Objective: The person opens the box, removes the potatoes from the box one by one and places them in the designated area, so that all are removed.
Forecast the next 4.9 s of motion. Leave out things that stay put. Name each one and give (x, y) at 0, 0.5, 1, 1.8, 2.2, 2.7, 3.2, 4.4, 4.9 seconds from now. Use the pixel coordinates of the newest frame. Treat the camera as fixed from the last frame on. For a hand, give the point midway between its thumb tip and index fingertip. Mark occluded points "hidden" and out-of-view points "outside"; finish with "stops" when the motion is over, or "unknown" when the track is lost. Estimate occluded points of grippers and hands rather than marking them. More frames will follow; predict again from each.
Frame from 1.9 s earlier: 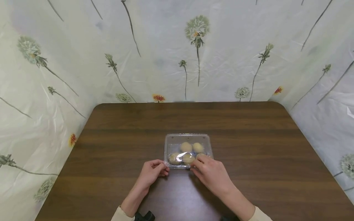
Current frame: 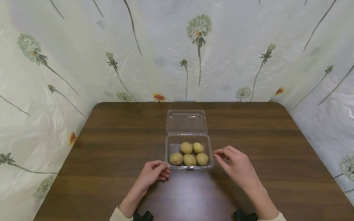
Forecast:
right hand: (220, 154) (214, 155) (207, 158) (207, 159) (204, 157) (202, 157) (202, 156) (208, 152) (211, 150)

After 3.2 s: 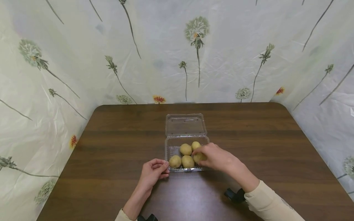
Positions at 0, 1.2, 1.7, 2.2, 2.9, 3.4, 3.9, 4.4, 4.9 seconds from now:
small yellow potato: (199, 158) (202, 158) (205, 155) (209, 151) (214, 146) (218, 143) (220, 142) stops
right hand: (202, 158) (207, 153) (210, 151) (214, 148) (219, 142) (223, 139) (225, 137) stops

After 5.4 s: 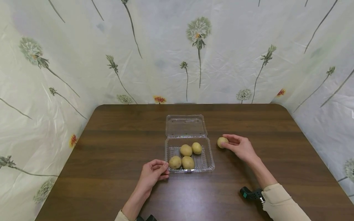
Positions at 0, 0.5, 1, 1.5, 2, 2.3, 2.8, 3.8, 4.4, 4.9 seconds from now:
right hand: (228, 138) (227, 137) (228, 136) (229, 137) (233, 138) (235, 142) (227, 149) (210, 149) (199, 156) (195, 158)

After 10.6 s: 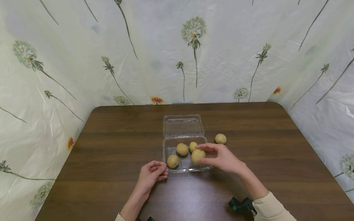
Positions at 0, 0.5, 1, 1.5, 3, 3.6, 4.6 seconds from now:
small yellow potato: (198, 157) (200, 157) (202, 158) (203, 157) (211, 156) (213, 156) (220, 156)
right hand: (203, 153) (206, 153) (207, 153) (208, 153) (216, 151) (219, 151) (225, 151)

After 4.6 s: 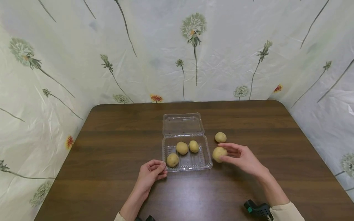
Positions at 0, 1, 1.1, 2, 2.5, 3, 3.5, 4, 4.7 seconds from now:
small yellow potato: (220, 155) (225, 153) (226, 153) (229, 153) (231, 151) (232, 149) (233, 147) (234, 144) (233, 142)
right hand: (225, 150) (230, 148) (230, 148) (233, 148) (235, 146) (236, 144) (237, 141) (238, 139) (238, 137)

